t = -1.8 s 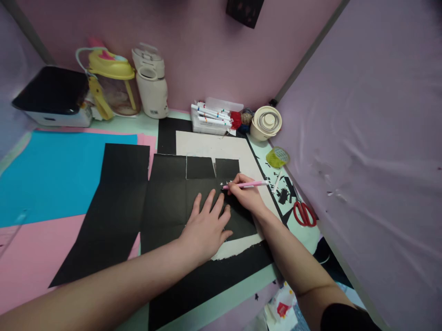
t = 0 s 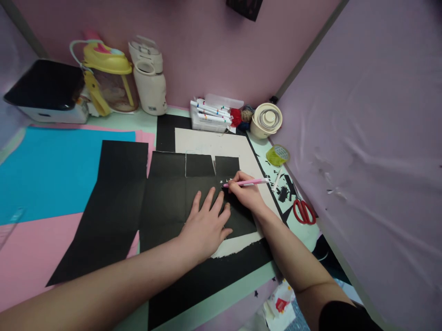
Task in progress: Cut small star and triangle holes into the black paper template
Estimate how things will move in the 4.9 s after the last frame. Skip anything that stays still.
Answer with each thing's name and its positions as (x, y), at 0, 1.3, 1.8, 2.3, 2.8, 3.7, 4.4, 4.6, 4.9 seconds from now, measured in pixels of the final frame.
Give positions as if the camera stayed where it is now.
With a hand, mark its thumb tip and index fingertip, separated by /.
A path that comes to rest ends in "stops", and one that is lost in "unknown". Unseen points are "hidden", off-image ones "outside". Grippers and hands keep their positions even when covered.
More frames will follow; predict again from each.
pink pen-style craft knife: (247, 183) (252, 184) (253, 188) (247, 187) (245, 187) (245, 194) stops

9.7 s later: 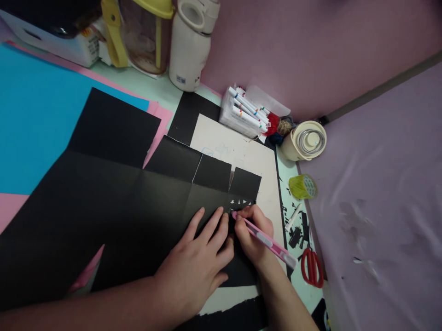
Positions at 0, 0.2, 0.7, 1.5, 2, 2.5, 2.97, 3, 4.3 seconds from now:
pink pen-style craft knife: (264, 240) (264, 240) (270, 239) (270, 224) stops
right hand: (239, 217)/(241, 223) (238, 217)/(241, 223) (245, 216)/(246, 219) (247, 216)/(252, 218) stops

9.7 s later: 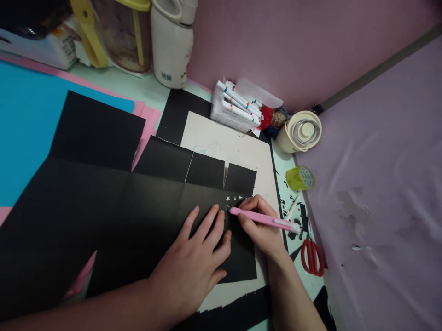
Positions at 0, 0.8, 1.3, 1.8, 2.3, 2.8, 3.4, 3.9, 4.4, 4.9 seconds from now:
pink pen-style craft knife: (264, 219) (265, 219) (262, 219) (266, 217) (246, 216) (300, 211) (270, 216) (264, 217) (267, 216) (267, 221)
right hand: (240, 212)/(245, 216) (241, 213)/(246, 215) (238, 213)/(243, 216) (246, 206)/(246, 198) (231, 208)/(231, 206) (285, 195)/(293, 197) (252, 204)/(248, 207) (245, 207)/(245, 215) (248, 206)/(248, 216) (247, 218)/(244, 213)

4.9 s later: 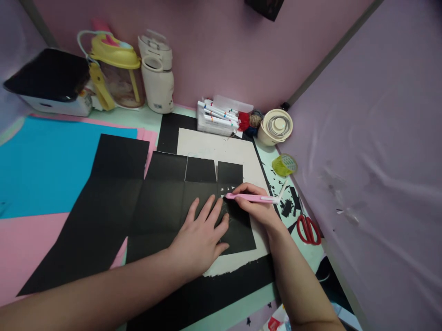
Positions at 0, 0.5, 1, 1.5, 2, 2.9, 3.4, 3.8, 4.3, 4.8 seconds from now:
black paper box template: (148, 208) (148, 208) (148, 208) (148, 208) (148, 208) (148, 208) (148, 208) (148, 208) (160, 203) (154, 200)
right hand: (236, 198)/(234, 195) (236, 197)/(233, 196) (236, 196)/(235, 197) (236, 195)/(236, 197) (237, 194)/(236, 195) (235, 190)/(234, 195) (235, 188)/(236, 196) (237, 186)/(234, 192) stops

